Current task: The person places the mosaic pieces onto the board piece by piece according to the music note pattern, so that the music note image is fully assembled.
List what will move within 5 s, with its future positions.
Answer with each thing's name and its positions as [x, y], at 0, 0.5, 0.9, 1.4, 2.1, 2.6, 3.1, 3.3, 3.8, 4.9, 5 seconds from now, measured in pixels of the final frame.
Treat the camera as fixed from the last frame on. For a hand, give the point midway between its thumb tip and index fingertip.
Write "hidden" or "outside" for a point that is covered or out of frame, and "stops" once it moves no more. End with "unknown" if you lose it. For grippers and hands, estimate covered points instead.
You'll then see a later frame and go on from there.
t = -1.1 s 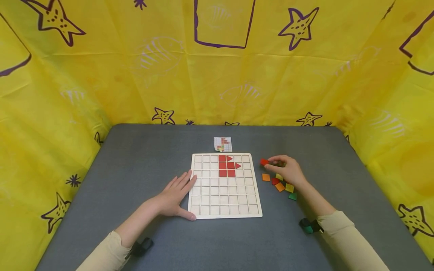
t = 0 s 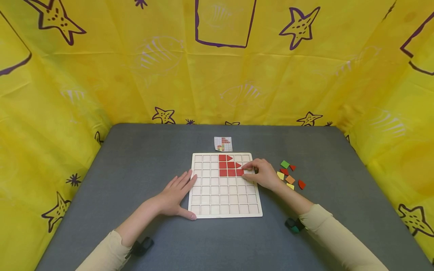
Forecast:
red pointed tile: [293, 167] [293, 167] [293, 167] [294, 167] [292, 166] [275, 161] [252, 168] [249, 171] stops
right hand: [240, 173] [265, 167] [290, 168] [293, 170] [291, 169] [273, 164] [250, 171] [247, 174] [245, 175] [266, 175] [267, 176]

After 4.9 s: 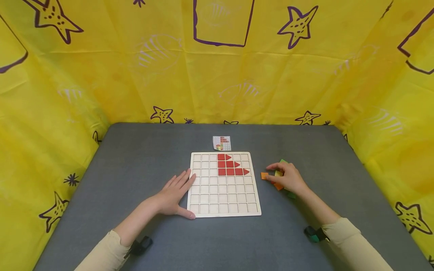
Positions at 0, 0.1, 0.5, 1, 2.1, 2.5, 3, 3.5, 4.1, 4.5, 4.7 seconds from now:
orange square tile: [264, 175] [264, 175] [265, 176] [263, 173] [226, 178] [223, 179] stops
right hand: [265, 174] [265, 175] [266, 177] [264, 176] [226, 181] [223, 182] [223, 180] [251, 169] [281, 163] [286, 165] [286, 164]

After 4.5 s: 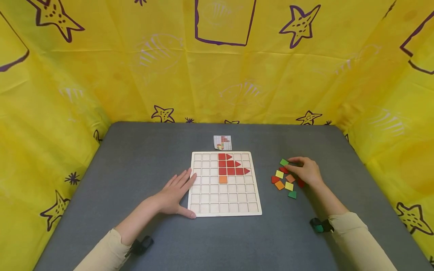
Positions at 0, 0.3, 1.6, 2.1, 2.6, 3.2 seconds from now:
light green square tile: [284, 162] [284, 162] [245, 174] [226, 187] stops
right hand: [287, 164] [287, 164] [245, 177] [227, 190] [224, 190] [245, 178]

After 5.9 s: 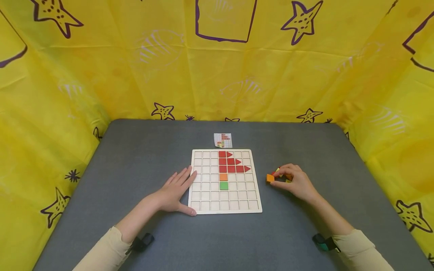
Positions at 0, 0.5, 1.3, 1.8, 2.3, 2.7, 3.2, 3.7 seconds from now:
orange square tile: [270, 178] [249, 182] [226, 192] stops
right hand: [272, 182] [249, 185] [226, 196] [225, 198] [232, 191] [263, 179] [273, 176] [272, 176]

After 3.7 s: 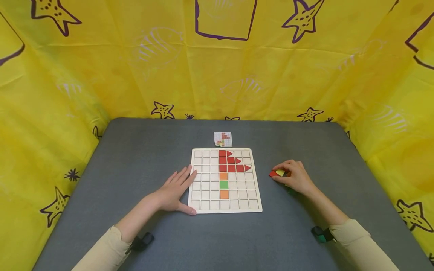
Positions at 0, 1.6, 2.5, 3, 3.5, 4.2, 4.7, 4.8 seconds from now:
red quarter-circle tile: [273, 174] [226, 201] [224, 204] stops
yellow square tile: [280, 172] [280, 172] [280, 172] [280, 172] [280, 171] [280, 172] [270, 171] [266, 172]
right hand: [272, 175] [222, 204] [224, 203] [252, 183] [282, 176] [283, 176] [273, 175] [268, 176]

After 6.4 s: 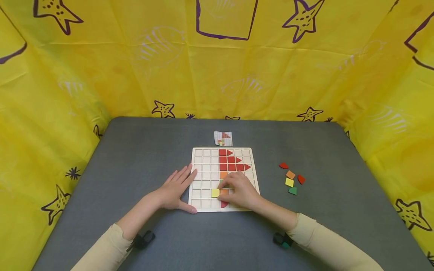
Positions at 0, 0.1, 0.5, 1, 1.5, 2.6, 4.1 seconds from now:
yellow square tile: [290, 182] [290, 182] [290, 182] [289, 182] [289, 182] [286, 181] [253, 177]
right hand: [217, 196] [216, 196] [222, 191] [262, 175] [288, 180] [287, 184] [253, 181]

